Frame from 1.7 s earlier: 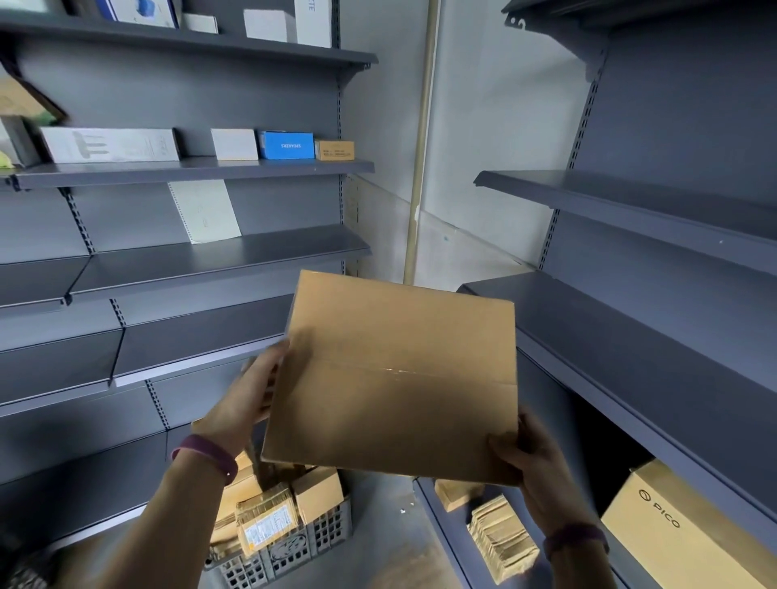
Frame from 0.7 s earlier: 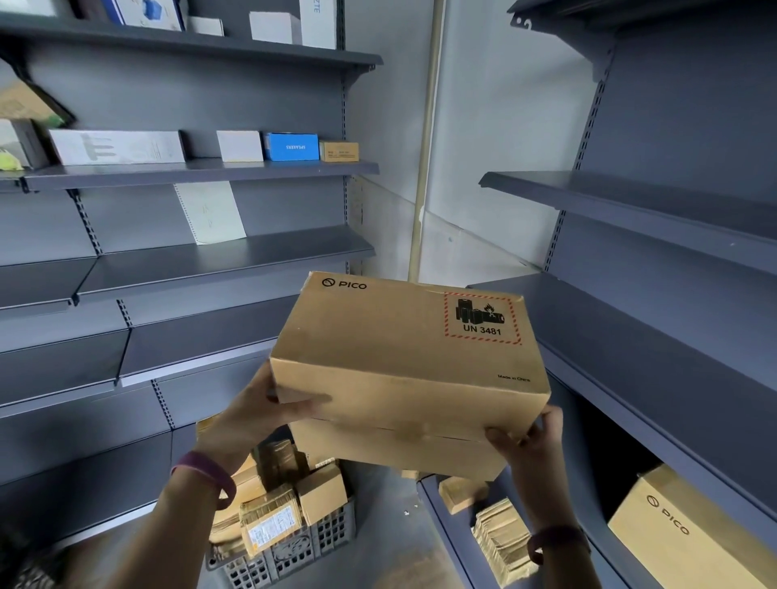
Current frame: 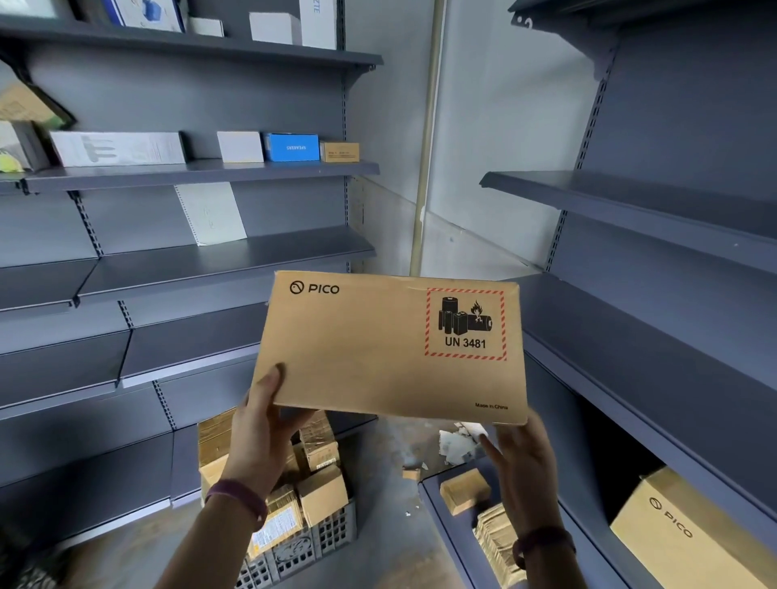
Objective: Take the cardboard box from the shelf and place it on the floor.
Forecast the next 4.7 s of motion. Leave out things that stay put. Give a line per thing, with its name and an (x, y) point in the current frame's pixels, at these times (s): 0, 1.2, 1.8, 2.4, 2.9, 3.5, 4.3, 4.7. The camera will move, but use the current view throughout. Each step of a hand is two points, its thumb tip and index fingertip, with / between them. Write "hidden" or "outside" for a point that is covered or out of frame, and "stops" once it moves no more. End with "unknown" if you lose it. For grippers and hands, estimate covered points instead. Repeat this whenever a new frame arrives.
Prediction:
brown PICO cardboard box: (395, 346) (406, 353) (392, 325) (388, 348) (394, 331) (421, 315) (380, 290) (389, 329)
left hand: (281, 370)/(292, 367) (318, 347)/(316, 339) (321, 364)/(329, 351) (296, 358)/(314, 349) (263, 337)/(308, 327) (257, 328)/(314, 324) (259, 333)/(279, 321) (269, 336)/(298, 336)
right hand: (488, 425)/(494, 402) (508, 393)/(491, 374) (502, 363)/(471, 352) (486, 375)/(449, 354) (500, 362)/(462, 355) (517, 363)/(502, 346) (540, 348)/(486, 348) (520, 363)/(485, 340)

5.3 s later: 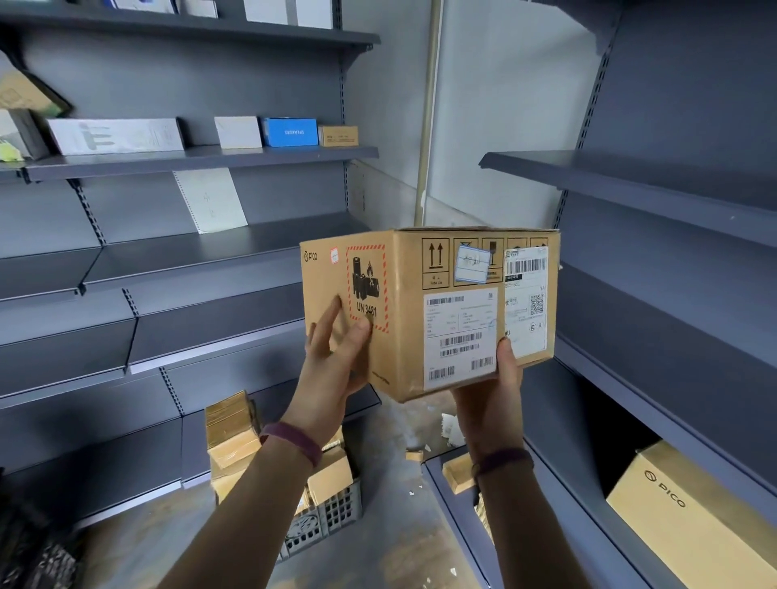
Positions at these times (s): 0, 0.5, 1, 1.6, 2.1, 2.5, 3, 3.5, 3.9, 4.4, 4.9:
brown PICO cardboard box: (431, 310) (438, 308) (424, 311) (422, 317) (413, 335) (475, 400) outside hidden hidden hidden hidden
left hand: (365, 316)/(346, 296) (394, 342)/(358, 280) (354, 338)/(357, 287) (317, 266)/(359, 291) (333, 261)/(369, 290) (408, 306)/(443, 347) outside unknown
right hand: (493, 341)/(491, 331) (468, 344)/(509, 333) (538, 314)/(491, 313) (534, 300)/(480, 312) (522, 341)/(473, 348) (617, 448)/(562, 430) unknown

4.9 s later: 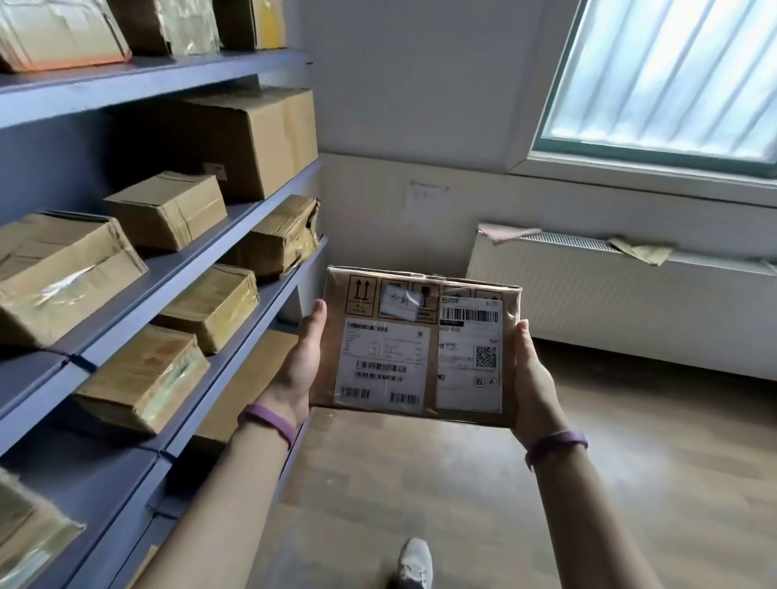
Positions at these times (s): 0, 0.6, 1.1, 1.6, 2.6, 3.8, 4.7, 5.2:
brown PICO cardboard box: (418, 346) (422, 196) (413, 154) (418, 152) (410, 234) (413, 235) (411, 194) (411, 194)
left hand: (318, 296)/(335, 300) (365, 168)/(366, 187) (372, 135)/(376, 153) (385, 133)/(389, 152) (388, 217)/(396, 228) (392, 217)/(394, 225) (374, 156)/(372, 166) (332, 135)/(334, 142)
right hand: (519, 322)/(480, 327) (475, 185)/(458, 197) (453, 138)/(442, 157) (450, 136)/(444, 156) (435, 222)/(427, 230) (433, 222)/(439, 228) (401, 157)/(401, 163) (351, 135)/(346, 139)

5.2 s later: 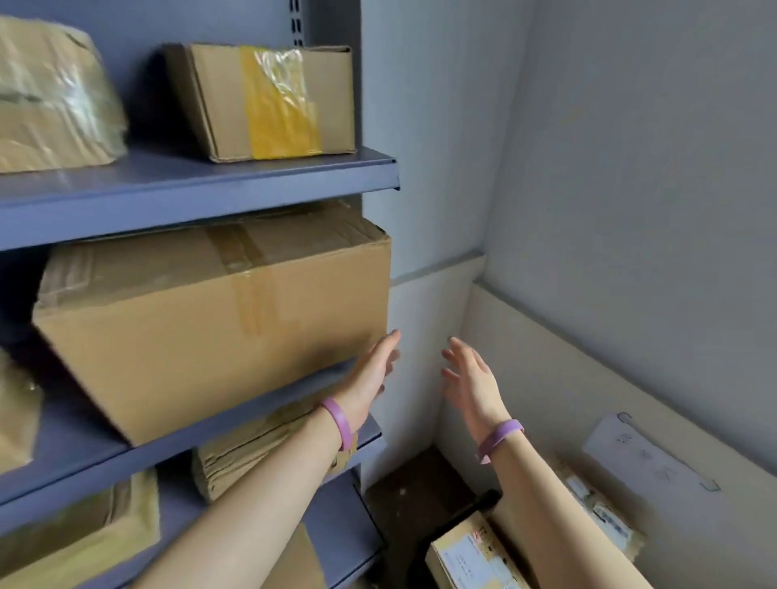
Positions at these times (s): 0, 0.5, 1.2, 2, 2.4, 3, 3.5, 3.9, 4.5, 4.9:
left hand: (398, 332)/(405, 340) outside/(33, 492) unknown
right hand: (450, 341)/(445, 337) (74, 504)/(77, 487) unknown

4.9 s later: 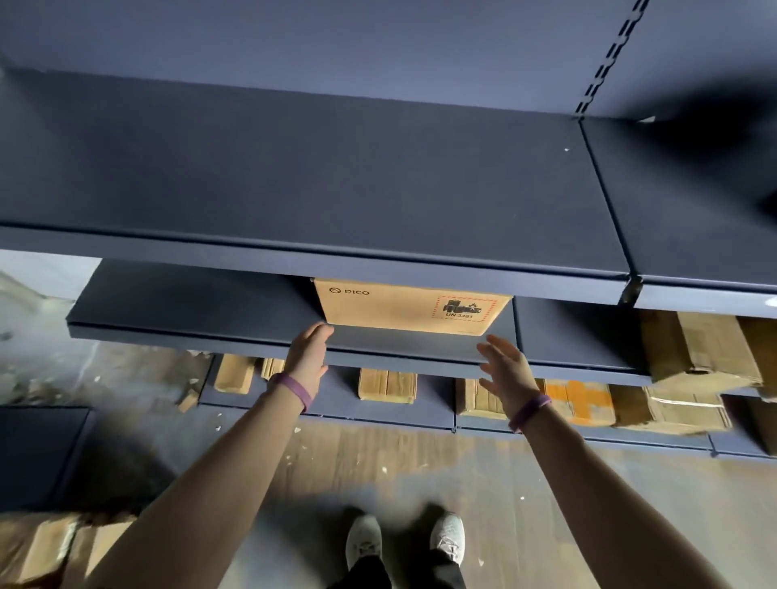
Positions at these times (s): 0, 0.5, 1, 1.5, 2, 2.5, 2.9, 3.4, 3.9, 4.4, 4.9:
brown PICO cardboard box: (410, 307) (410, 308) (412, 324) (419, 395) (441, 496) (413, 536) (408, 568) (410, 532) (432, 521) outside outside
left hand: (329, 329)/(332, 324) (338, 311)/(334, 291) (325, 329)/(318, 314) (315, 399)/(294, 395) (301, 542)/(277, 522) outside/(205, 527) outside outside outside outside outside
right hand: (479, 349)/(476, 342) (487, 329)/(494, 310) (486, 334)/(502, 325) (535, 389)/(546, 386) (599, 485)/(609, 485) (577, 550)/(598, 541) outside/(594, 522) outside/(632, 555) (661, 574)/(666, 513) outside/(708, 588) outside/(680, 563)

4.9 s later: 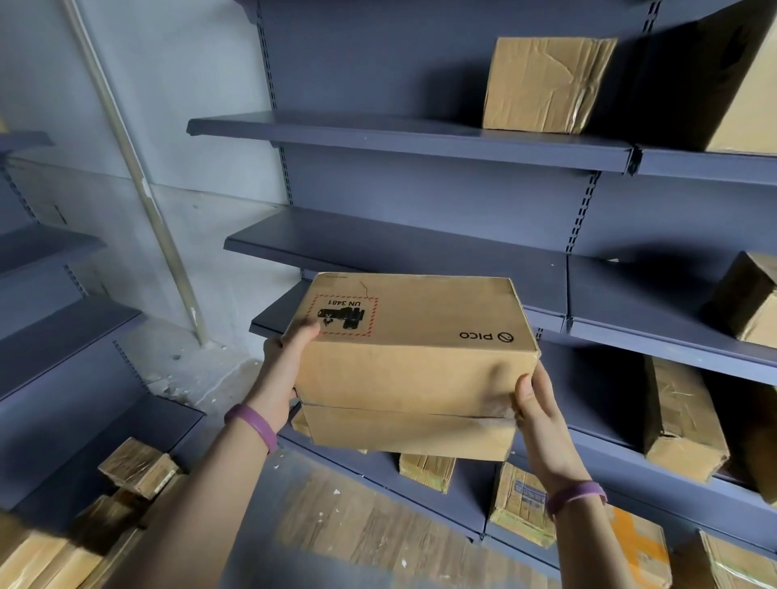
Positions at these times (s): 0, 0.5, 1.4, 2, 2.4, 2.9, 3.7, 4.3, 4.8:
brown PICO cardboard box: (410, 362) (418, 349) (409, 381) (415, 331) (419, 342) (421, 341) (405, 308) (402, 307) (423, 298)
left hand: (319, 321)/(306, 333) (333, 376)/(331, 359) (319, 322)/(322, 342) (317, 298)/(328, 317) (334, 318)/(326, 303) (335, 362)/(323, 332) (303, 334)/(312, 322) (288, 322)/(305, 313) (341, 308)/(348, 290)
right hand: (514, 373)/(505, 352) (503, 371)/(511, 358) (518, 360)/(498, 358) (496, 394)/(507, 357) (485, 413)/(514, 348) (487, 386)/(510, 352) (513, 365)/(513, 344) (524, 341)/(484, 330) (501, 331)/(505, 318)

